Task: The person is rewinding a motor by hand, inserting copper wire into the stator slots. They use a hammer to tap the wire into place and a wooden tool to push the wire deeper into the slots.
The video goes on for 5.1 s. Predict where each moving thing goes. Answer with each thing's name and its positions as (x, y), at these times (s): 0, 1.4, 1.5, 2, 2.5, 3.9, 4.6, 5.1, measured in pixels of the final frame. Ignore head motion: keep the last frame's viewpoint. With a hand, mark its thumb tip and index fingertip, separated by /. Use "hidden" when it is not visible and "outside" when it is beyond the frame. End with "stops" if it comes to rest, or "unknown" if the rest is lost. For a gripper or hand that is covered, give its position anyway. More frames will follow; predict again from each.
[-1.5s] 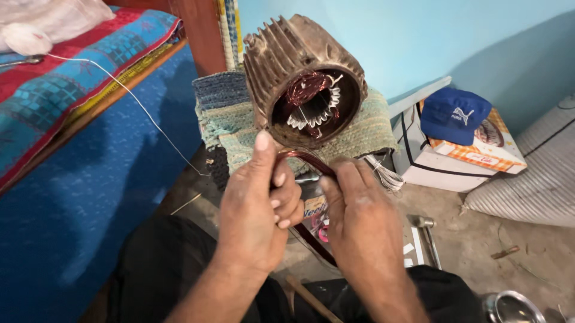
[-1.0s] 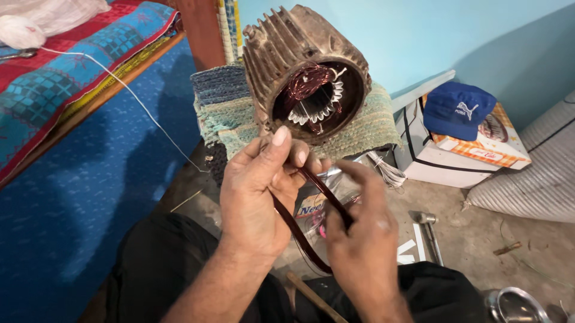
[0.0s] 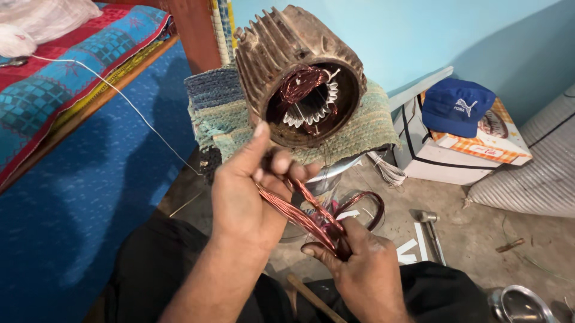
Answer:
ribbed metal motor stator housing: (300, 76) (300, 76) (300, 76) (300, 76) (300, 76) (294, 112) (283, 116) (286, 116)
copper wire coil: (304, 211) (304, 223) (299, 218) (306, 195) (311, 148) (361, 183) (337, 153) (335, 158)
woven green and blue mat: (256, 127) (256, 127) (256, 127) (256, 127) (256, 127) (254, 188) (243, 190) (237, 193)
left hand: (256, 121)/(264, 152) (276, 145)/(286, 162) (266, 135)/(275, 150) (309, 160)/(317, 170) (275, 86)/(292, 117) (245, 63)/(249, 74) (248, 90)/(267, 91) (246, 93)/(263, 95)
right hand: (305, 252)/(330, 237) (311, 222)/(315, 212) (317, 222)/(323, 224) (317, 179)/(312, 155) (336, 142)/(337, 132) (378, 168)/(368, 167) (347, 152)/(360, 140) (336, 156)/(351, 152)

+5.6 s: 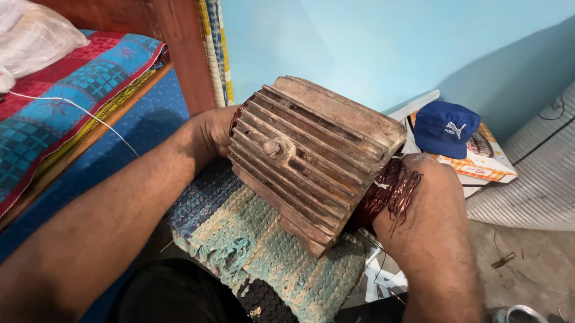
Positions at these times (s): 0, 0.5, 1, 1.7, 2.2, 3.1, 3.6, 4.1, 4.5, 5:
ribbed metal motor stator housing: (314, 161) (312, 161) (312, 162) (315, 162) (336, 159) (321, 159) (296, 147) (290, 150) (290, 149) (312, 150)
copper wire coil: (368, 206) (369, 205) (359, 209) (356, 212) (353, 213) hidden hidden hidden hidden hidden
woven green and blue mat: (268, 244) (268, 244) (268, 244) (282, 235) (297, 230) (281, 222) (268, 222) stops
left hand: (264, 136)/(272, 136) (275, 112)/(291, 111) (271, 115)/(283, 113) (276, 116)/(288, 106) (269, 135)/(310, 102) (266, 111)/(277, 116) (264, 118)/(275, 120) (264, 120)/(275, 121) (254, 124)/(265, 124) (252, 130)/(260, 125)
right hand: (378, 191)/(388, 188) (402, 191)/(380, 176) (370, 223)/(376, 212) (364, 226)/(367, 201) (341, 224)/(352, 202) (336, 229)/(354, 221) (331, 232)/(343, 213) (341, 225)/(350, 203) (346, 218)/(354, 196) (322, 221)/(349, 178)

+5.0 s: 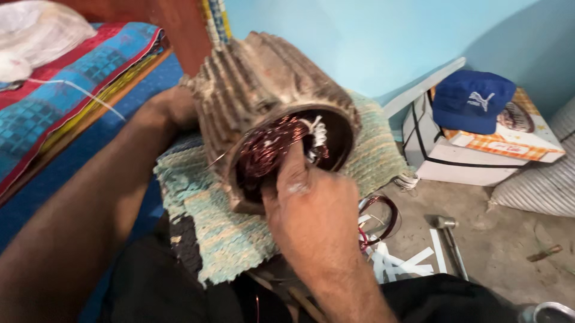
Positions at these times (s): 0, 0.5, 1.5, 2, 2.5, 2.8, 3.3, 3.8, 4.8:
ribbed metal motor stator housing: (274, 118) (281, 114) (287, 118) (288, 119) (289, 122) (285, 124) (286, 125) (286, 125) (277, 121)
left hand: (231, 107)/(241, 102) (245, 99)/(257, 95) (242, 93)/(255, 75) (241, 96)/(252, 73) (239, 93)/(252, 79) (241, 104)/(255, 85) (240, 106)/(252, 76) (240, 103)/(246, 68) (241, 102)/(250, 100)
right hand: (270, 188)/(297, 141) (271, 177)/(288, 150) (280, 170)/(309, 131) (273, 169)/(286, 137) (273, 166)/(288, 138) (274, 165)/(283, 151) (281, 178)/(290, 156) (284, 187)/(293, 174) (274, 185)/(285, 159)

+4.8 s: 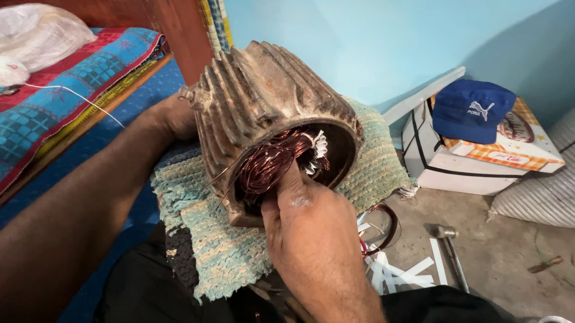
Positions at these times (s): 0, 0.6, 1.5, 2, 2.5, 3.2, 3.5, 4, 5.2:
left hand: (240, 112)/(250, 110) (238, 114)/(245, 109) (238, 108)/(248, 96) (238, 108)/(247, 112) (237, 115)/(245, 112) (239, 111)/(248, 105) (236, 110)/(244, 107) (232, 116)/(240, 118) (235, 115)/(243, 122)
right hand: (273, 200)/(285, 173) (276, 198)/(288, 170) (281, 189)/(288, 163) (280, 183)/(295, 155) (285, 186)/(295, 166) (286, 200)/(296, 178) (269, 196)/(272, 184) (271, 196)/(284, 199) (270, 197)/(284, 186)

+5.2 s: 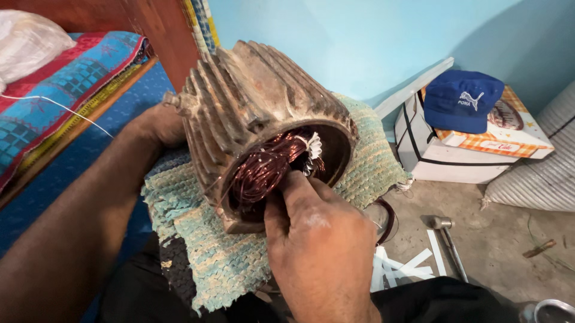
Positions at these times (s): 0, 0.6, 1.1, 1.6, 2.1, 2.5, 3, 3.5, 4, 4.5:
wooden stick tool: hidden hidden hidden hidden (430, 226) (368, 191) (374, 196) (436, 238) (368, 220) (335, 214)
left hand: (227, 117)/(236, 125) (219, 114)/(228, 119) (227, 111)/(238, 112) (229, 102)/(240, 107) (236, 111)/(245, 109) (236, 119)/(245, 110) (239, 112)/(249, 101) (231, 115)/(238, 105) (230, 109)/(240, 103) (231, 114)/(238, 104)
right hand: (269, 201)/(282, 189) (277, 215)/(290, 201) outside (364, 272)/(362, 265) (407, 189)/(393, 181) (336, 157)/(327, 160) (340, 174)/(328, 187) (407, 198)/(390, 195) (343, 193)/(334, 195) (297, 191)/(306, 189)

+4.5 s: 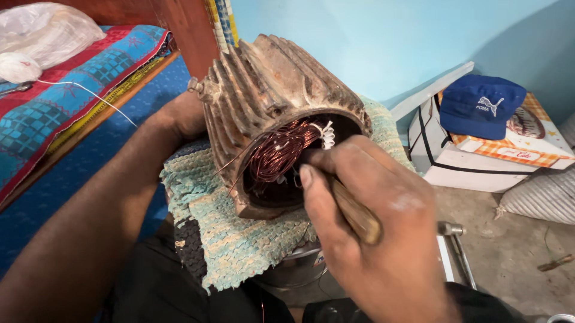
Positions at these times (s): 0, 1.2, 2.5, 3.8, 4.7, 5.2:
wooden stick tool: (343, 199) (344, 183) (361, 181) (368, 179) (425, 246) (390, 211)
right hand: (308, 176)/(316, 174) (308, 160)/(315, 172) (333, 149)/(324, 156) (339, 157)/(334, 163) (412, 223)/(406, 211) (367, 191)/(356, 183)

